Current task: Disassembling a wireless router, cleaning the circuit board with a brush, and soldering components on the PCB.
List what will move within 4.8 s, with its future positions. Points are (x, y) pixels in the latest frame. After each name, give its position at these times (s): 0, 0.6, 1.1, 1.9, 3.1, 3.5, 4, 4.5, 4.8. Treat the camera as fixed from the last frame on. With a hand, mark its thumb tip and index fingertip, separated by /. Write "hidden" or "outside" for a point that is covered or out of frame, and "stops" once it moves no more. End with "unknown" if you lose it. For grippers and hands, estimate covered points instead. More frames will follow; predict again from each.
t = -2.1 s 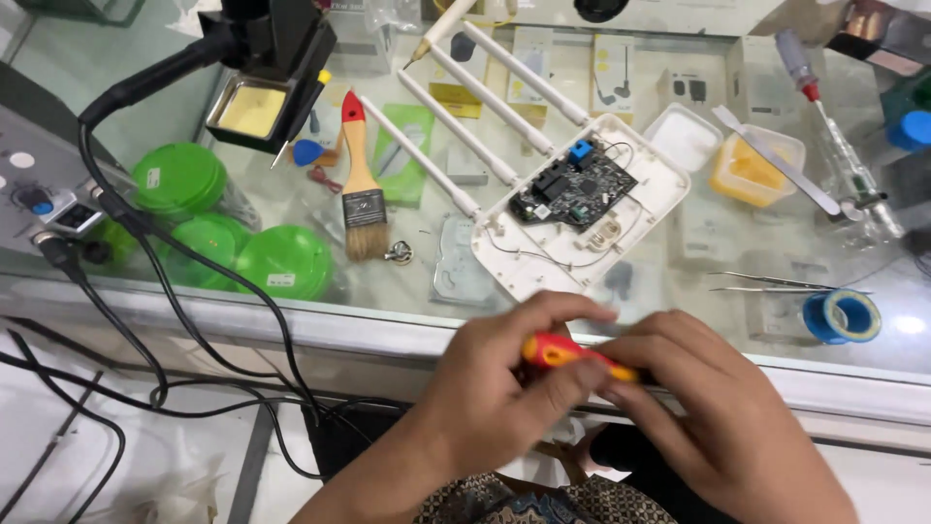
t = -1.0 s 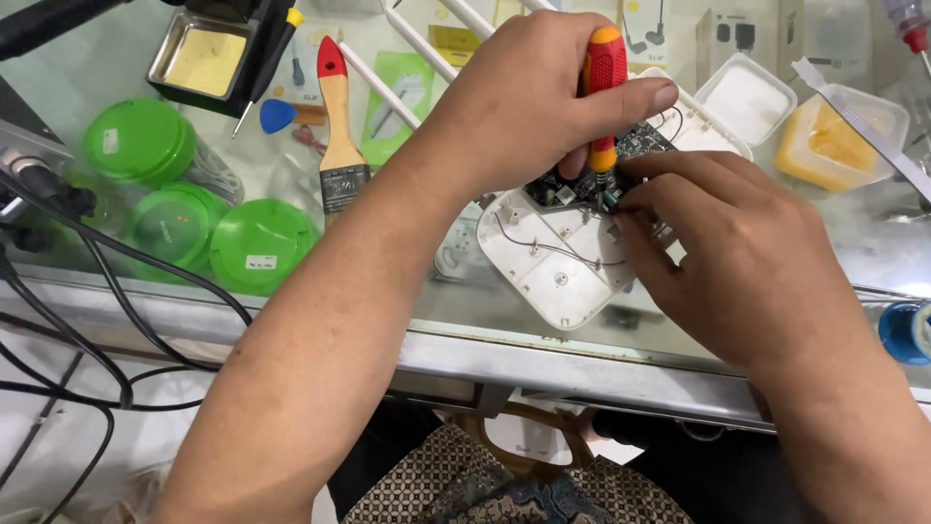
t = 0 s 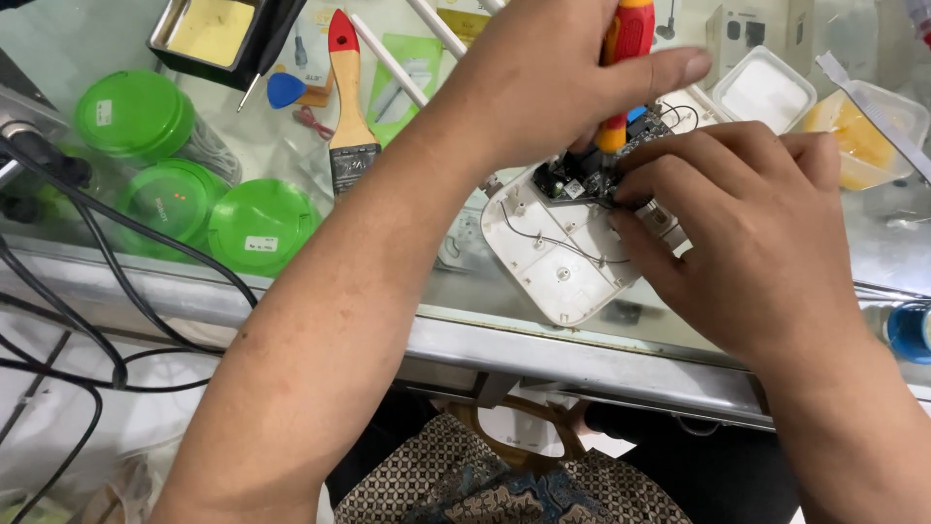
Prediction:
red and yellow screwdriver: (621, 80) (538, 291) (587, 226) (603, 224) (540, 282) (545, 284) (566, 247) (472, 307) (483, 312)
open white router with four antennas: (589, 213) (589, 213) (589, 213) (589, 213) (587, 196) (588, 192) (592, 193) (612, 208) (612, 208)
left hand: (706, 59)/(606, 55) (565, 272)/(579, 243) (558, 266)/(593, 220) (595, 282)/(608, 234) (538, 299)/(544, 246) (538, 302)/(550, 248) (537, 301)/(562, 252) (494, 316)/(486, 258) (503, 320)/(503, 263)
right hand: (628, 202)/(637, 201) (627, 201)/(635, 201) (624, 192)/(623, 207) (651, 199)/(638, 186) (596, 214)/(605, 213) (603, 227)/(589, 222) (607, 245)/(597, 237) (768, 176)/(721, 146) (772, 247)/(759, 191)

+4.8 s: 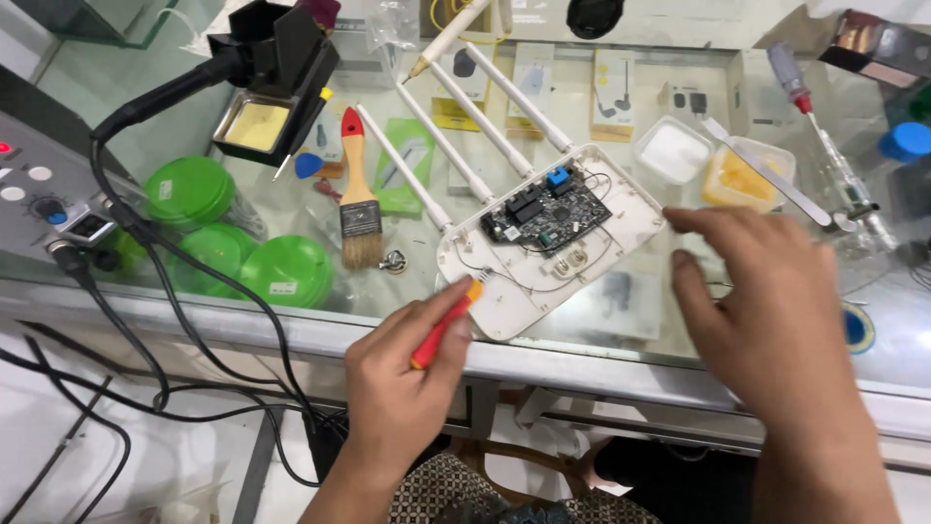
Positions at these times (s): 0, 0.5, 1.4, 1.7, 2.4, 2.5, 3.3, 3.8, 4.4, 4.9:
red and yellow screwdriver: (451, 319) (443, 307) (572, 358) (573, 356) (559, 358) (534, 347) (406, 313) (415, 300) (424, 301) (428, 300)
open white router with four antennas: (550, 237) (562, 242) (564, 247) (563, 247) (561, 250) stops
left hand: (465, 324)/(465, 281) (458, 315)/(461, 275) (575, 353)/(580, 326) (576, 350)/(581, 324) (567, 354)/(566, 326) (549, 348)/(546, 317) (417, 316)/(416, 279) (424, 291)/(421, 265) (435, 291)/(430, 267) (437, 293)/(434, 269)
right hand: (679, 263)/(664, 221) (674, 293)/(646, 257) (649, 331)/(604, 286) (649, 332)/(604, 289) (628, 328)/(610, 290) (646, 329)/(620, 290) (765, 302)/(709, 286) (683, 273)/(656, 243) (652, 258)/(652, 253) (652, 255)/(653, 257)

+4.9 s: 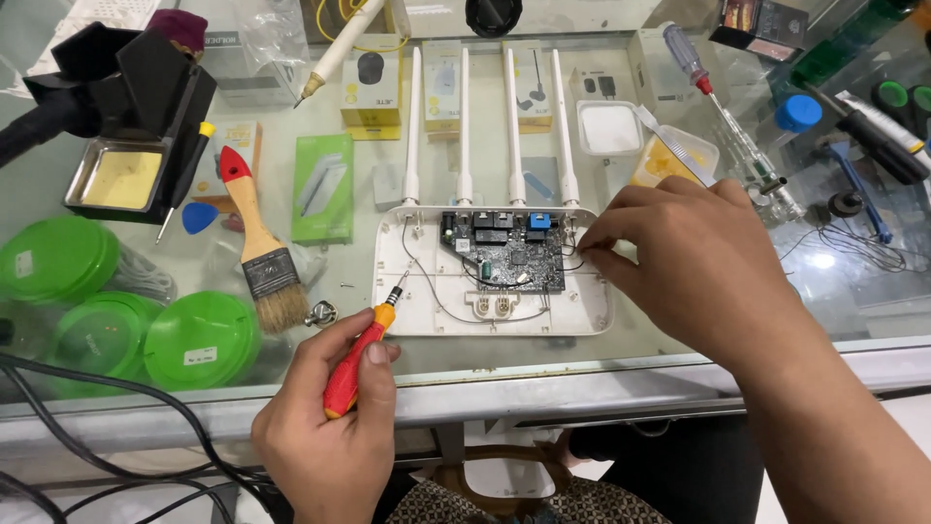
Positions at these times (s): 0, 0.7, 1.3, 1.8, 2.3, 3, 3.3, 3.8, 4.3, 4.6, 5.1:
red and yellow screwdriver: (361, 352) (328, 342) (352, 288) stops
blue spool of solder wire: (771, 303) (771, 303) (771, 303) (771, 303) (774, 308) (773, 346) (652, 461) (589, 482) outside (528, 512) outside
left hand: (369, 344)/(361, 316) (343, 343)/(342, 314) (368, 315)/(339, 262) (379, 316)/(344, 244) (350, 328)/(307, 267) (338, 326)/(297, 280) outside/(645, 427) outside/(618, 508) outside outside outside
right hand: (587, 255)/(588, 256) (617, 276)/(614, 247) unknown

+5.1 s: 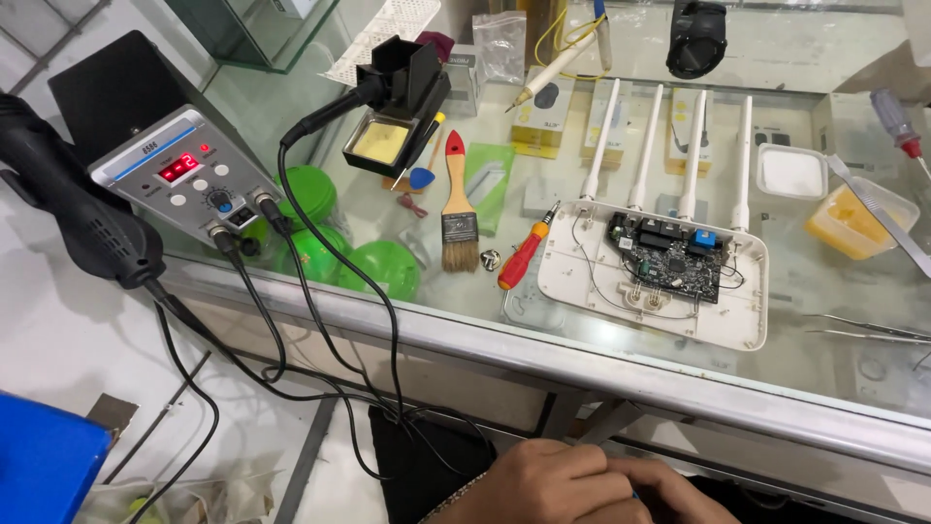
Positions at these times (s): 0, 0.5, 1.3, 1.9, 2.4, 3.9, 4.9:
open white router with four antennas: (655, 272) (655, 272) (655, 272) (655, 267) (658, 274) (553, 119) (833, 265)
blue spool of solder wire: (632, 502) outside (693, 137) (723, 106) stops
wooden paintbrush with red tip: (458, 204) (458, 204) (458, 204) (465, 166) (534, 225) (455, 259) (652, 365)
left hand: (624, 494)/(599, 508) (611, 479)/(605, 455) (516, 271)/(522, 236) (490, 192)/(442, 183) (535, 241)/(533, 266) (506, 245)/(502, 264) (640, 275)/(679, 263)
right hand: (631, 511)/(593, 466) (628, 507)/(609, 498) (661, 165)/(692, 138) (764, 219)/(771, 241) (764, 255)/(766, 257) (559, 271)/(670, 92) outside/(870, 187)

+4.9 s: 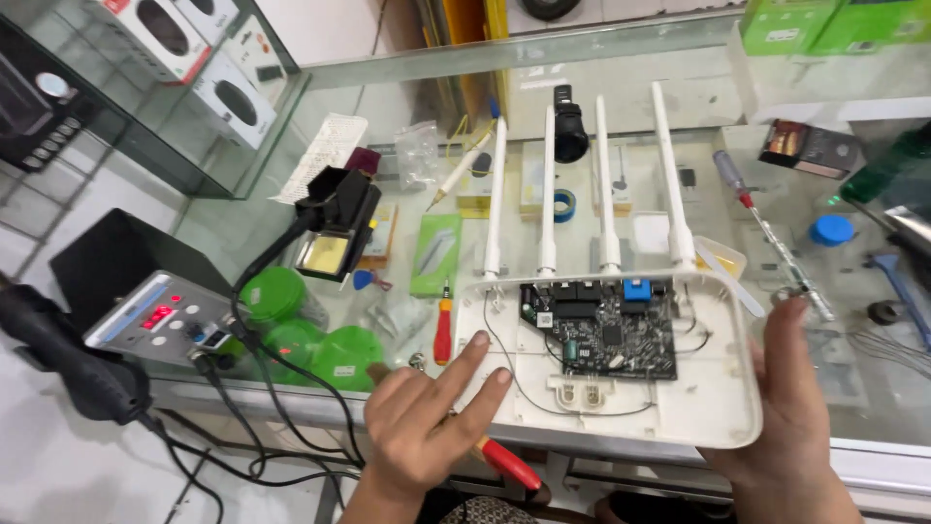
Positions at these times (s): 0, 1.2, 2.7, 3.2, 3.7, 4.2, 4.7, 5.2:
open white router with four antennas: (607, 357) (606, 206) (624, 201) (636, 204) (655, 188) (664, 178) (654, 187) (614, 220)
wooden paintbrush with red tip: (487, 451) (595, 300) (572, 236) (481, 215) (487, 228) (555, 272) (607, 305) (590, 317)
left hand: (484, 379)/(505, 370) (637, 282)/(662, 268) (583, 232)/(588, 203) (510, 216)/(526, 193) (525, 222)/(543, 226) (585, 258)/(599, 262) (644, 301)/(661, 284) (626, 316)/(649, 316)
right hand: (782, 302)/(656, 277) (723, 198)/(660, 175) (754, 203)/(699, 173) (775, 199)/(715, 168) (804, 208)/(746, 176) (815, 202)/(757, 166) (800, 203)/(744, 169) (751, 214)/(682, 190)

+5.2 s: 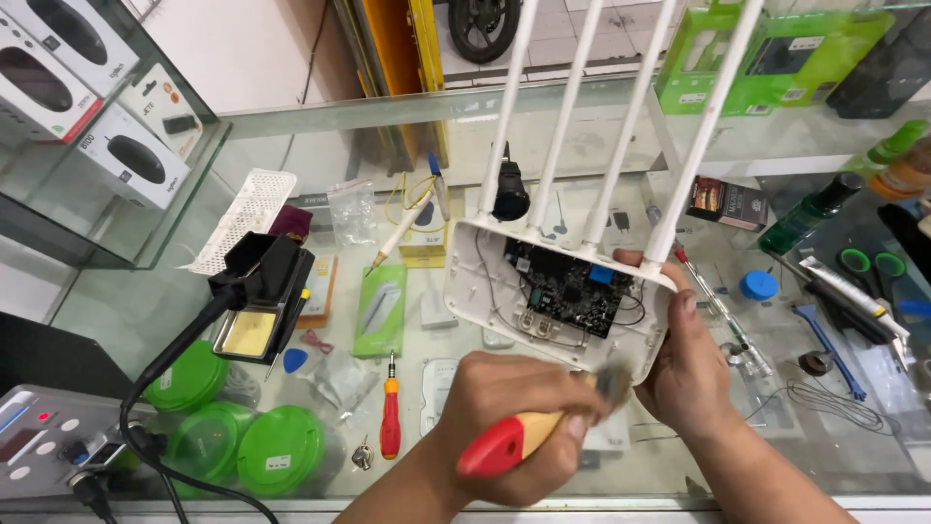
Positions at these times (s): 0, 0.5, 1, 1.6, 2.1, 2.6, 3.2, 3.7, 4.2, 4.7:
open white router with four antennas: (560, 298) (565, 300) (568, 295) (571, 306) (581, 297) (564, 310) (556, 321) (548, 324) (563, 316) (582, 294)
wooden paintbrush with red tip: (545, 422) (542, 374) (437, 320) (405, 363) (434, 330) (534, 370) (505, 365) (530, 376) (533, 409) (559, 419)
left hand: (582, 417)/(606, 416) (572, 375)/(580, 344) (476, 305)/(481, 281) (437, 333)/(458, 342) (467, 319)/(495, 330) (559, 365)/(579, 358) (540, 360)/(566, 369) (558, 368)/(574, 373) (560, 390)/(580, 392) (597, 409)/(595, 381)
right hand: (690, 288)/(622, 258) (694, 286)/(629, 255) (691, 293)/(630, 257) (699, 281)/(634, 255) (704, 275)/(645, 246) (692, 273)/(626, 252) (677, 282)/(615, 262) (663, 294)/(600, 274) (685, 277)/(621, 258) (719, 277)/(655, 246)

